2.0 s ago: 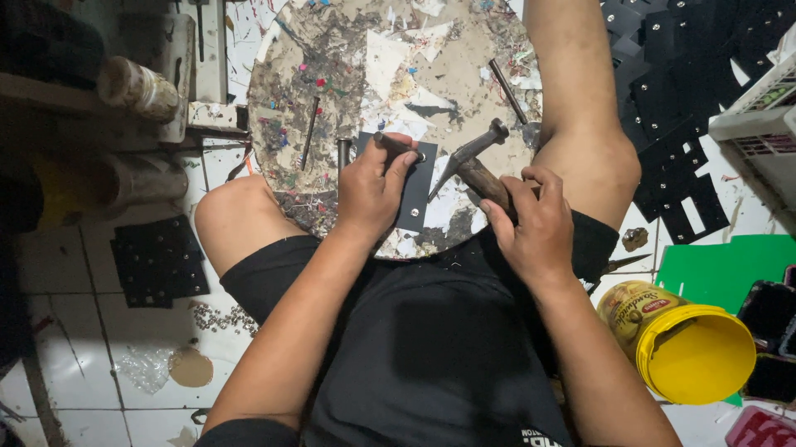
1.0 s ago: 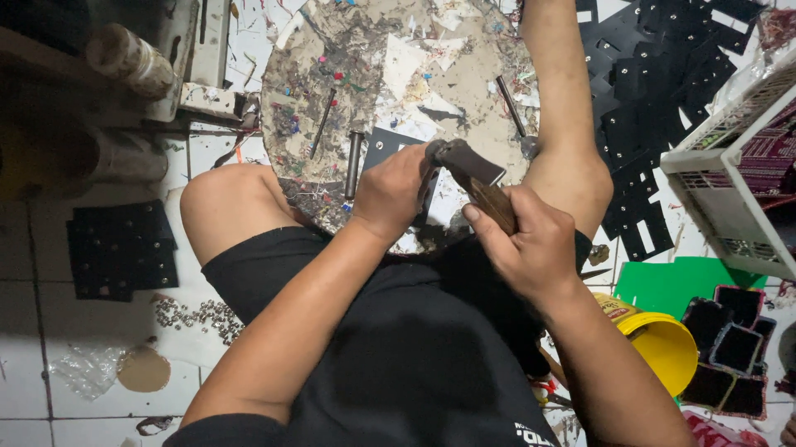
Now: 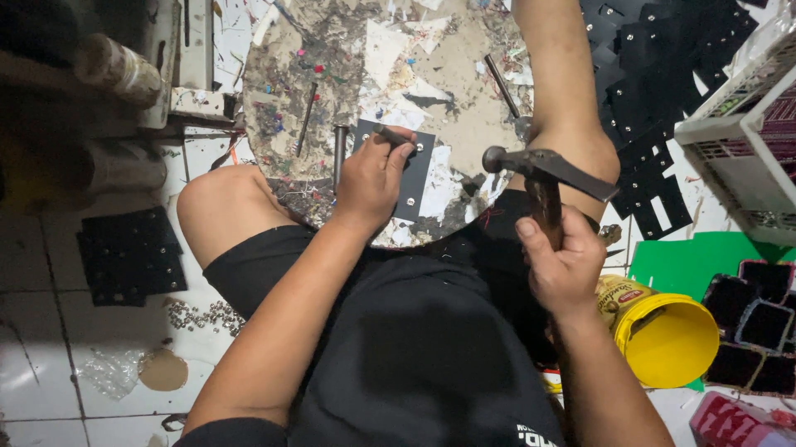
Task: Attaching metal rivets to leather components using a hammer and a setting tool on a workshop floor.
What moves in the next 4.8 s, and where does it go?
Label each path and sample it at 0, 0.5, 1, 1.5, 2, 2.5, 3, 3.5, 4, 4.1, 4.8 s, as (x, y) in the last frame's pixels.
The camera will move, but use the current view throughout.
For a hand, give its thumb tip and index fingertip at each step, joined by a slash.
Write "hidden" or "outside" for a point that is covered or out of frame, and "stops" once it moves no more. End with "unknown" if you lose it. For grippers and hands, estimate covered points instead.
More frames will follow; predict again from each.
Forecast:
hammer with wooden handle: (544, 192) (521, 215) (515, 193) (482, 178) (480, 205) (483, 193) (491, 198) stops
metal rivet setting rod: (393, 135) (399, 139) (423, 149) (417, 147) (312, 95) (320, 115) stops
black slotted leather piece with rivets: (404, 174) (404, 174) (404, 174) (404, 174) (404, 174) (417, 184) (445, 246) (439, 296) (459, 284) (481, 306) (466, 373)
left hand: (405, 146)/(407, 139) (413, 145)/(412, 137) (426, 149)/(427, 142) (414, 149)/(418, 146) (323, 123)/(307, 121) (404, 168)/(414, 129) (384, 168)/(388, 160) (367, 220)/(371, 204) (391, 234)/(394, 209) (384, 243)/(413, 219) (418, 271)/(412, 246)
right hand: (529, 220)/(534, 226) (513, 237)/(517, 238) (498, 210)/(512, 207) (480, 199)/(494, 198) (490, 223)/(512, 207) (489, 204)/(519, 169) (479, 232)/(497, 181) (476, 235)/(467, 225) (478, 234)/(480, 205) (481, 225)/(478, 207) (456, 294)/(441, 261)

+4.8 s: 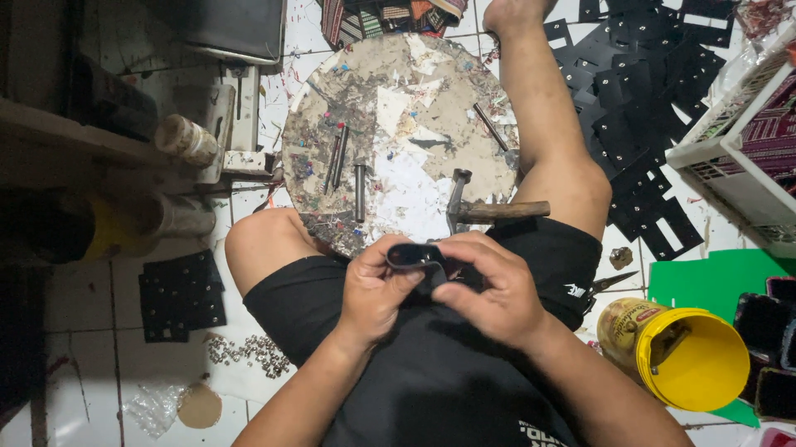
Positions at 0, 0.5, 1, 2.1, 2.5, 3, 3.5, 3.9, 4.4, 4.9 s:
black slotted leather piece with rivets: (423, 263) (396, 300) (381, 312) (375, 265) (393, 262) (398, 260) (393, 256) (388, 257) (373, 298) (362, 306)
left hand: (420, 268)/(415, 248) (426, 316)/(420, 289) (419, 324)/(419, 294) (375, 247)/(370, 232) (375, 252)/(361, 240) (377, 250)/(365, 238) (359, 236)/(359, 226) (354, 230)/(356, 230) (403, 253)/(383, 234) (408, 264)/(416, 265)
right hand: (448, 275)/(434, 249) (437, 306)/(425, 282) (432, 311)/(423, 294) (428, 296)/(432, 255) (423, 283)/(427, 265) (428, 279)/(435, 276) (436, 275)/(439, 273) (434, 271)/(439, 271) (428, 270)/(428, 264) (436, 266)/(442, 274)

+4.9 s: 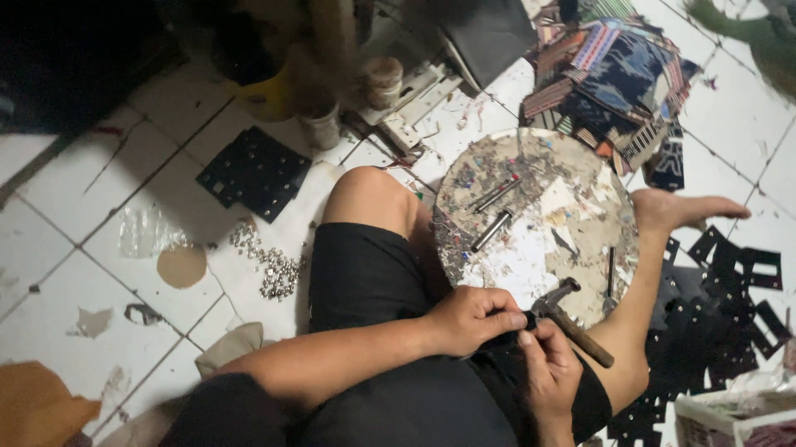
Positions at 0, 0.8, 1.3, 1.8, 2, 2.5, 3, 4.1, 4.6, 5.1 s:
black slotted leather piece with rivets: (525, 323) (530, 311) (492, 278) (546, 346) hidden hidden hidden hidden hidden (526, 263)
left hand: (521, 316)/(519, 321) (499, 314)/(504, 292) (443, 270)/(445, 273) (259, 208)/(252, 205) (271, 192)/(243, 178) (314, 192)/(287, 191) (312, 187)/(300, 169) (345, 202)/(331, 176) (353, 207)/(336, 182) (344, 210)/(332, 189)
right hand: (531, 334)/(528, 343) (506, 322)/(508, 347) (497, 320)/(494, 318) (583, 323)/(579, 325) (654, 365)/(660, 367) (605, 355)/(629, 352) (620, 300)/(629, 316) (638, 335)/(672, 347) (673, 339)/(700, 348) (527, 309)/(539, 280)

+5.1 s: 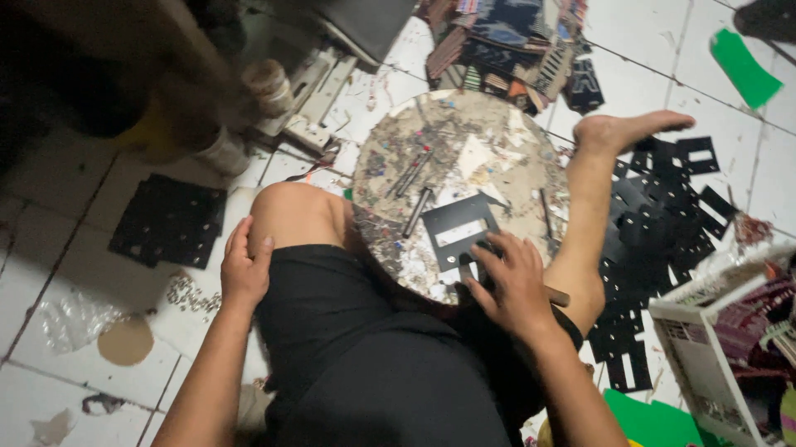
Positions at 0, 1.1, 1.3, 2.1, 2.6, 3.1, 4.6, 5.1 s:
black slotted leather piece with rivets: (463, 232) (459, 231) (459, 231) (459, 231) (459, 231) (459, 231) (476, 293) (482, 300)
left hand: (265, 237)/(248, 218) (199, 329)/(193, 322) (199, 325)/(197, 320) (216, 338)/(214, 334) (202, 334)/(199, 334) (361, 290)/(362, 284) (497, 283)/(502, 269) (502, 308)/(512, 291)
right hand: (473, 280)/(475, 248) (534, 315)/(544, 339) (532, 315)/(540, 336) (529, 311)/(537, 330) (525, 313)/(532, 333) (437, 349)/(443, 335) (515, 293)/(521, 287) (508, 297)/(525, 288)

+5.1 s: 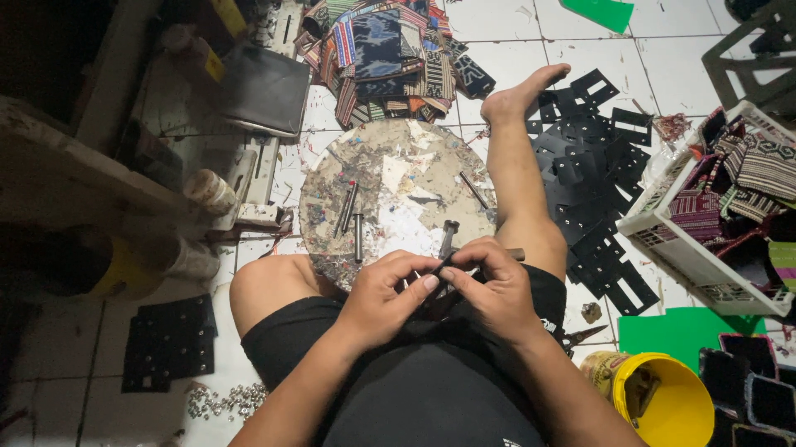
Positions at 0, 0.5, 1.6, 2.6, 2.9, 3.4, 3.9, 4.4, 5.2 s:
black slotted leather piece with rivets: (438, 283) (422, 300) (409, 311) (406, 317) (410, 317) (399, 319) (397, 320) (402, 317) (406, 317)
left hand: (436, 278)/(441, 262) (424, 300)/(425, 284) (381, 299)/(389, 290) (365, 311)/(380, 298) (371, 310)/(388, 302) (375, 311)/(375, 310) (377, 318)/(372, 318) (389, 324)/(389, 309) (401, 321)/(402, 306)
right hand: (445, 268)/(453, 255) (434, 294)/(433, 288) (435, 298)/(432, 290) (437, 301)/(433, 296) (437, 301)/(434, 297) (426, 311)/(425, 306) (423, 310)/(422, 309) (418, 314)/(417, 312) (414, 320)/(410, 308)

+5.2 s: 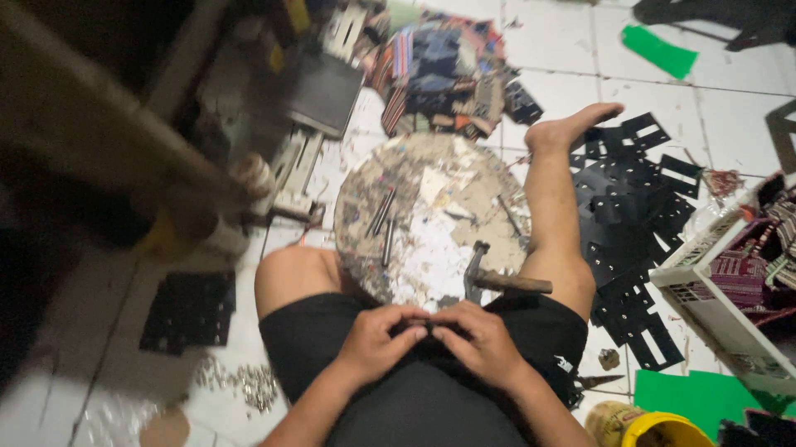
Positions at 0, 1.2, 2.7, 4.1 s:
black slotted leather piece with rivets: (425, 329) (425, 290) (455, 280) (445, 280)
left hand: (422, 332)/(425, 318) (373, 315)/(364, 287) (245, 416)/(246, 422) (418, 286)/(417, 265)
right hand: (436, 333)/(433, 320) (437, 265)/(442, 258) (510, 264)/(523, 249) (445, 306)/(441, 306)

